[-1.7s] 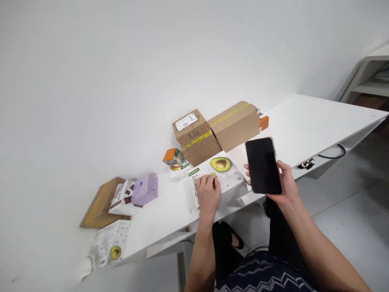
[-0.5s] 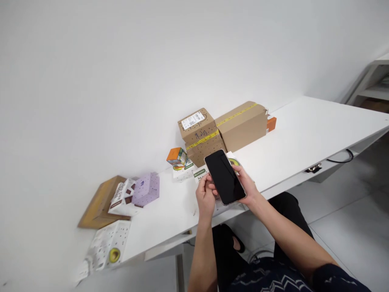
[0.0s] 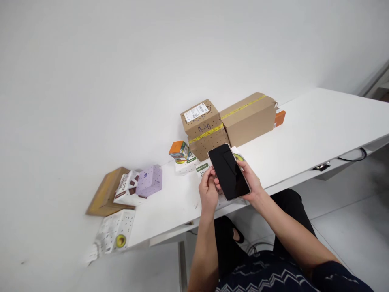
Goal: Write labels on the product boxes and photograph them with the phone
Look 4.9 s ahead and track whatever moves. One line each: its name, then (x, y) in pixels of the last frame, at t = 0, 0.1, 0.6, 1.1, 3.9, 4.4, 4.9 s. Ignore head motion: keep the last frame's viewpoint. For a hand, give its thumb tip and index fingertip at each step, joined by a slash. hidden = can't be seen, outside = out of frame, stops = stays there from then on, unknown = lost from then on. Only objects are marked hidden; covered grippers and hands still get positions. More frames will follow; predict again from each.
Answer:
smartphone: (229, 172) (229, 172) (230, 172) (284, 151) (271, 164) stops
large white avocado box: (219, 175) (219, 175) (219, 175) (228, 175) (245, 94) stops
small white avocado box: (115, 232) (115, 232) (115, 232) (115, 232) (122, 234) (184, 217) (224, 187)
left hand: (214, 175)/(215, 168) (214, 176)/(214, 167) (214, 175)/(213, 166) (221, 177)/(224, 169) (113, 242)/(99, 248) (173, 218)/(162, 211) (216, 170)/(217, 160)
right hand: (234, 162)/(219, 164) (234, 162)/(219, 163) (235, 160)/(218, 162) (289, 149)/(277, 140) (259, 180)/(262, 173) (256, 183)/(255, 178) (252, 190)/(249, 185)

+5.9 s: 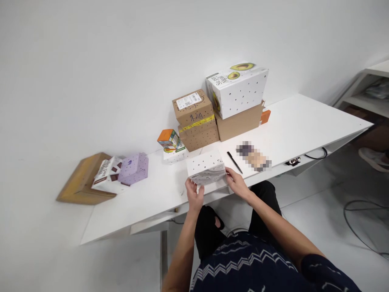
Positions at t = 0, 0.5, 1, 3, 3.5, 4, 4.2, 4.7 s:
small white avocado box: (205, 168) (205, 169) (204, 169) hidden (211, 164) (216, 169) stops
black pen: (235, 162) (235, 162) (235, 162) (237, 158) (236, 159) (241, 174) (240, 174) (237, 178)
left hand: (201, 184)/(192, 176) (187, 165)/(183, 156) unknown
right hand: (226, 175)/(222, 168) (218, 155)/(216, 147) (218, 156)/(215, 148) (233, 154)/(231, 166) (229, 164)/(225, 156) (235, 177)/(231, 168) (236, 179)/(233, 173) (235, 180)/(235, 180)

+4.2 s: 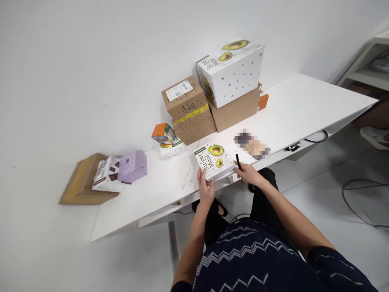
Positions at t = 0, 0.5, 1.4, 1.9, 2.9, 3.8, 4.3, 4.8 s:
black pen: (239, 164) (236, 168) (252, 128) (223, 138) (218, 137) (216, 138) (217, 137) (230, 140)
left hand: (213, 180)/(205, 170) (213, 180)/(206, 171) (222, 157)/(223, 154) (219, 158)/(222, 153) (215, 157)/(216, 150) stops
right hand: (235, 169)/(232, 163) (234, 170)/(234, 170) (239, 121)/(230, 130) (216, 140)/(215, 142) (214, 141)/(214, 144) (212, 142)/(213, 144) (212, 141)/(213, 144) (230, 148)/(231, 148)

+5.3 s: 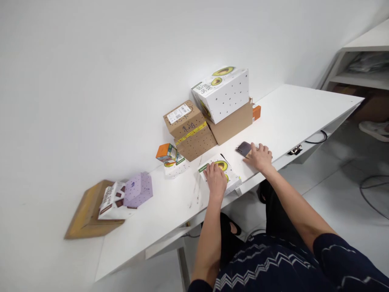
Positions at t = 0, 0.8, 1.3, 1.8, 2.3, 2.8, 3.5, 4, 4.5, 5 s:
smartphone: (252, 153) (235, 159) (212, 173) (215, 173) (216, 172) (236, 157) (251, 154) (249, 152) (253, 154) (253, 154)
small white avocado box: (219, 174) (219, 174) (219, 174) (219, 174) (219, 174) (219, 174) (217, 177) (212, 181) (185, 191) (152, 143)
right hand: (243, 158)/(251, 146) (242, 151)/(226, 159) (217, 164)/(202, 170) (219, 164)/(204, 171) (221, 162)/(205, 169) (241, 150)/(225, 153) (244, 155)/(249, 148) (245, 154)/(249, 147) (234, 169)/(232, 164) (243, 172)/(240, 168)

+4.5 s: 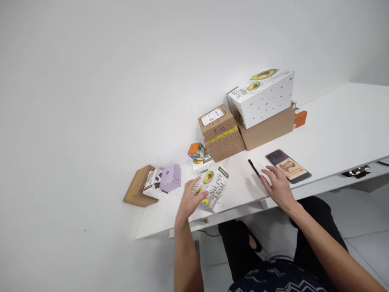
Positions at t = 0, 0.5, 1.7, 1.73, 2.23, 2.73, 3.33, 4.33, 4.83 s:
small white avocado box: (210, 187) (187, 140) (190, 144) stops
black pen: (255, 170) (255, 170) (255, 170) (255, 170) (252, 168) (262, 179) (265, 174) (271, 186) (264, 175)
small purple box: (170, 178) (170, 178) (173, 179) (174, 179) (224, 188) (238, 180) (241, 171) (244, 179) (244, 179)
left hand: (206, 190)/(200, 177) (193, 140)/(183, 139) (179, 181)/(173, 180) (180, 182)/(173, 181) (234, 203)/(213, 188) (223, 179)/(227, 178) (236, 183)/(230, 173) (241, 195)/(235, 186) (232, 182)/(234, 177)
right hand: (262, 177)/(261, 172) (272, 182)/(269, 177) (275, 189)/(273, 184) (275, 189)/(273, 184) (257, 172)/(257, 171) (251, 181)/(254, 184) (258, 179)/(253, 168) (263, 188)/(259, 179) (256, 177)/(256, 178)

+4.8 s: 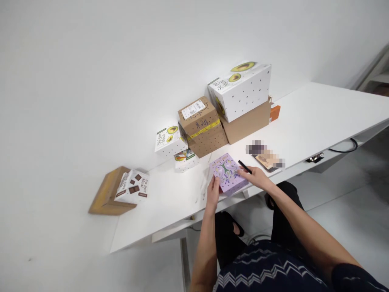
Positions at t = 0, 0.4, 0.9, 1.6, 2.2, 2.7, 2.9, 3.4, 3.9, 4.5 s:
black pen: (246, 168) (249, 167) (247, 164) (245, 160) (275, 141) (237, 149) (236, 149) (234, 151) (232, 151) (243, 159)
small purple box: (228, 174) (225, 167) (225, 167) (226, 168) (224, 168) stops
left hand: (217, 177)/(218, 173) (224, 182)/(214, 171) (214, 173)/(207, 165) (215, 171)/(217, 163) (238, 173)/(234, 166) stops

